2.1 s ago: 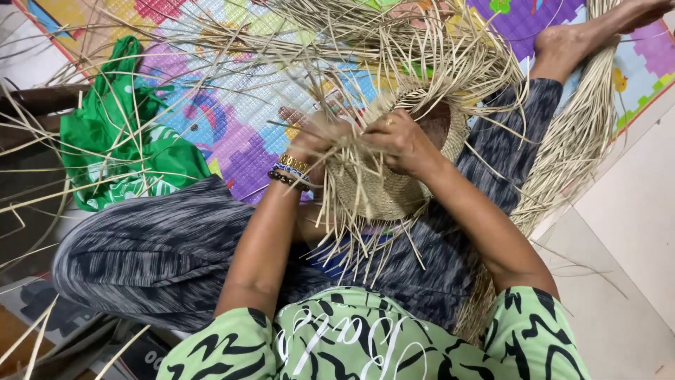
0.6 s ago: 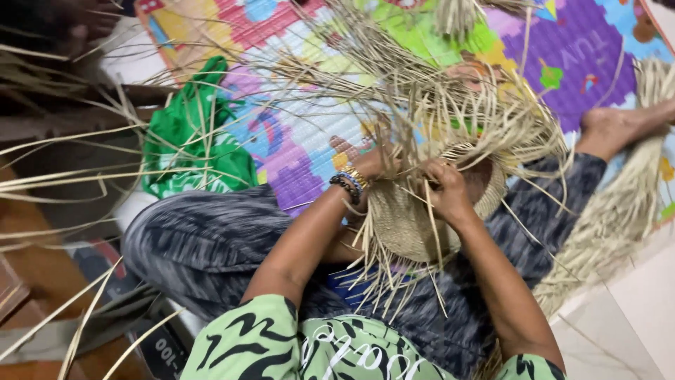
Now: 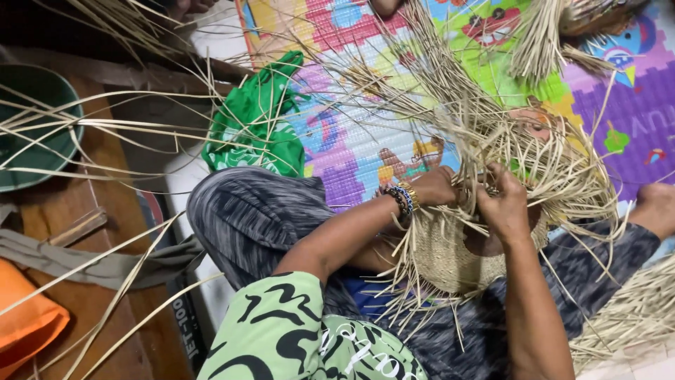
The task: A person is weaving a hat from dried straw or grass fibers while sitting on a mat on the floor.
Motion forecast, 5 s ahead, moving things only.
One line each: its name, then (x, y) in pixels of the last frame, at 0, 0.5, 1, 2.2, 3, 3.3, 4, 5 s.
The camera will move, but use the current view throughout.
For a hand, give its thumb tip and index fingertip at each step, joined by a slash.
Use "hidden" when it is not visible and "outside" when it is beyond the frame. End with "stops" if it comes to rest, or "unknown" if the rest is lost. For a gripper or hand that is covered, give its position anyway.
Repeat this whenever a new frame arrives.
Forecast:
left hand: (462, 201)/(452, 190) (457, 199)/(447, 189) (457, 188)/(443, 183) (453, 188)/(451, 188) (453, 192)/(452, 194) (460, 165)/(464, 178) (455, 195)/(453, 193) (469, 201)/(458, 195)
right hand: (476, 188)/(484, 168) (471, 196)/(478, 192) (471, 209)/(476, 196) (469, 205)/(477, 205) (478, 194)/(481, 194) (473, 220)/(472, 215) (484, 201)/(487, 200) (484, 181)/(489, 174)

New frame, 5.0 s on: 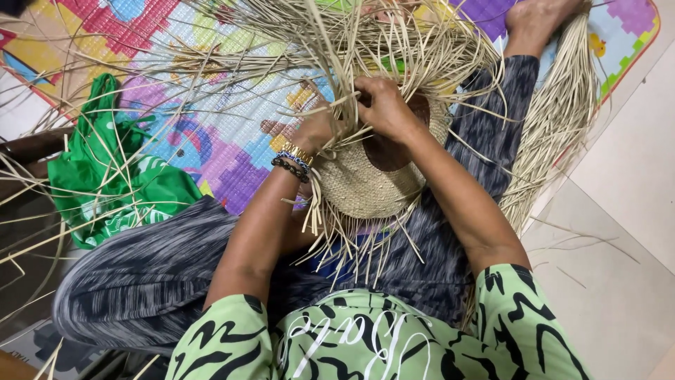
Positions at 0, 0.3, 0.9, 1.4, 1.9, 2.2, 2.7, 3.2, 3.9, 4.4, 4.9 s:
left hand: (354, 128)/(345, 128) (353, 125)/(340, 130) (352, 128)/(340, 130) (357, 129)/(342, 129) (353, 130)/(339, 132) (360, 128)/(332, 120) (361, 133)/(341, 126) (354, 130)/(344, 132) (357, 134)/(353, 130) (344, 114)/(336, 124) (337, 100)/(317, 114)
right hand: (351, 103)/(351, 94) (354, 96)/(349, 79) (361, 120)/(360, 116) (370, 157)/(370, 152) (355, 164)/(335, 151) (366, 178)/(352, 178) (386, 126)/(386, 126) (417, 61)/(406, 48) (361, 123)/(363, 120) (367, 125)/(352, 136) (332, 202)/(330, 211)

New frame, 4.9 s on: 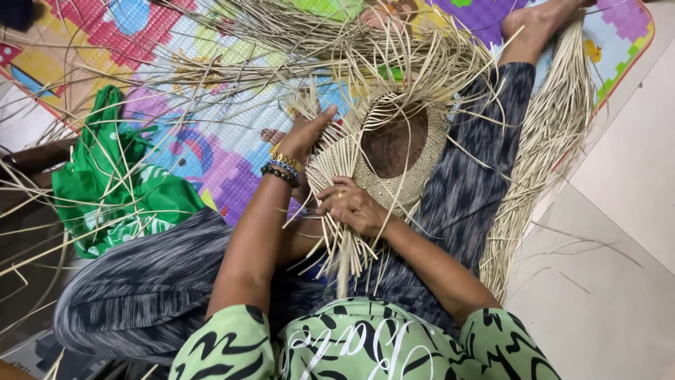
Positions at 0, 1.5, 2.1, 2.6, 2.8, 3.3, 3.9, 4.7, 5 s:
left hand: (335, 106)/(314, 119) (370, 175)/(371, 159) (364, 170)/(368, 163) (369, 178)/(367, 162) (371, 181)/(366, 161) (371, 184)/(363, 168) (365, 161)/(364, 157) (311, 152)/(307, 157) (306, 145)/(298, 164)
right hand: (330, 209)/(328, 217) (356, 129)/(358, 108) (356, 128)/(358, 124) (354, 125)/(357, 118) (354, 124)/(357, 119) (365, 32)/(359, 35) (434, 36)/(431, 26) (336, 135)/(331, 134) (279, 195)/(276, 192)

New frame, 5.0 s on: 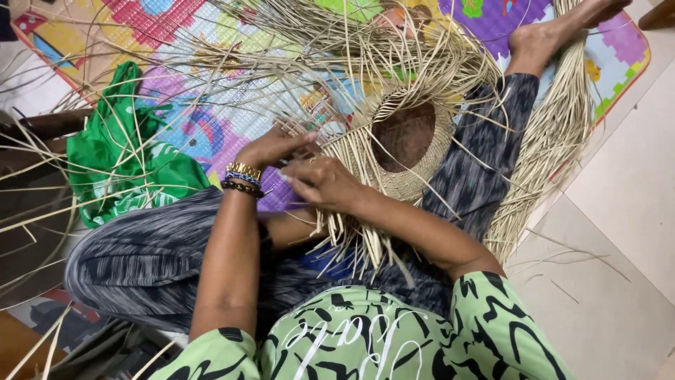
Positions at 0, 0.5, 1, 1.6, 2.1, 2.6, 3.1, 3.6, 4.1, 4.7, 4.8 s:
partly woven straw hat: (388, 156) (383, 161) (378, 153) (373, 155) (370, 156) (373, 151) (371, 152) (368, 151) (369, 156) stops
left hand: (319, 134)/(308, 153) (309, 151)/(308, 164) (311, 147)/(312, 155) (310, 146)/(312, 147) (313, 138)/(310, 145) (308, 141)/(307, 146) (308, 141)/(309, 145) (307, 141)/(307, 145) (306, 145)/(311, 144) (313, 142)/(317, 140) (314, 145)/(317, 137)
right hand: (289, 177)/(286, 174) (347, 129)/(333, 126) (368, 100)/(372, 97) (371, 132)/(365, 95) (326, 115)/(331, 108) (469, 66)/(392, 49) (364, 124)/(358, 105) (342, 129)/(340, 115) (315, 134)/(319, 132) (325, 149)/(315, 140) (316, 138)/(312, 133)

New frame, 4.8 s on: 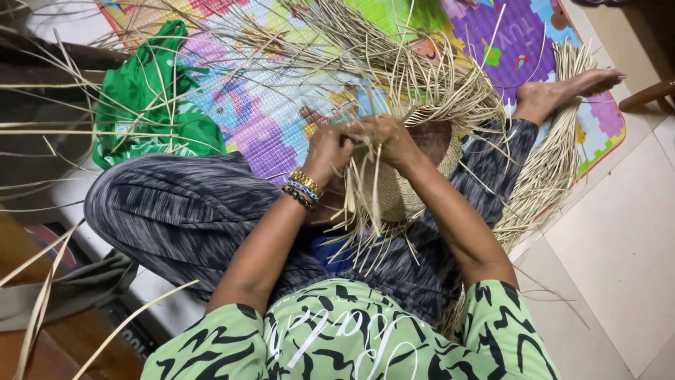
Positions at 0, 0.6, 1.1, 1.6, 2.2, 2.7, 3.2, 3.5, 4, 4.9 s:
left hand: (349, 144)/(352, 138) (350, 138)/(351, 140) (355, 137)/(356, 140) (359, 138)/(358, 138) (357, 134)/(355, 140) (367, 140)/(362, 139) (360, 134)/(355, 137) (371, 133)/(359, 139) (366, 136)/(359, 140) (370, 132)/(359, 134)
right hand: (353, 138)/(350, 133) (364, 139)/(356, 139) (366, 134)/(365, 131) (361, 128)/(363, 122) (370, 135)/(367, 141) (365, 128)/(369, 126) (373, 140)/(368, 136) (373, 122)/(371, 118) (365, 132)/(381, 127) (371, 142)/(371, 135)

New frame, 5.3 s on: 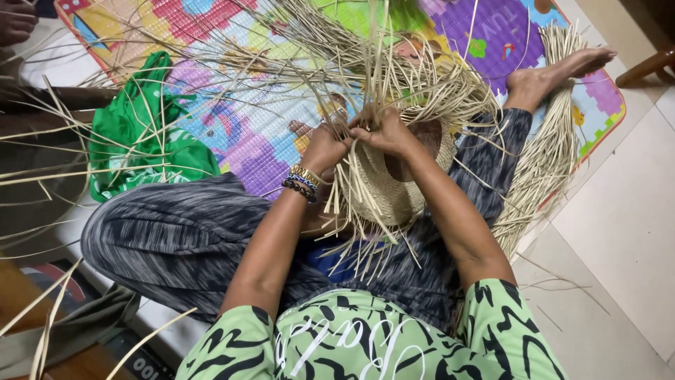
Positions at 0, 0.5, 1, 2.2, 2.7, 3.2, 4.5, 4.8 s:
left hand: (356, 148)/(353, 150) (357, 141)/(353, 142) (357, 137)/(353, 140) (361, 135)/(345, 132) (366, 141)/(355, 138) (368, 134)/(351, 137) (366, 136)/(364, 136) (368, 135)/(359, 140)
right hand: (353, 132)/(355, 127) (357, 130)/(358, 130) (361, 153)/(357, 144) (363, 139)/(370, 139) (361, 128)/(365, 125) (366, 153)/(360, 144) (373, 130)/(376, 132) (375, 158)/(374, 146)

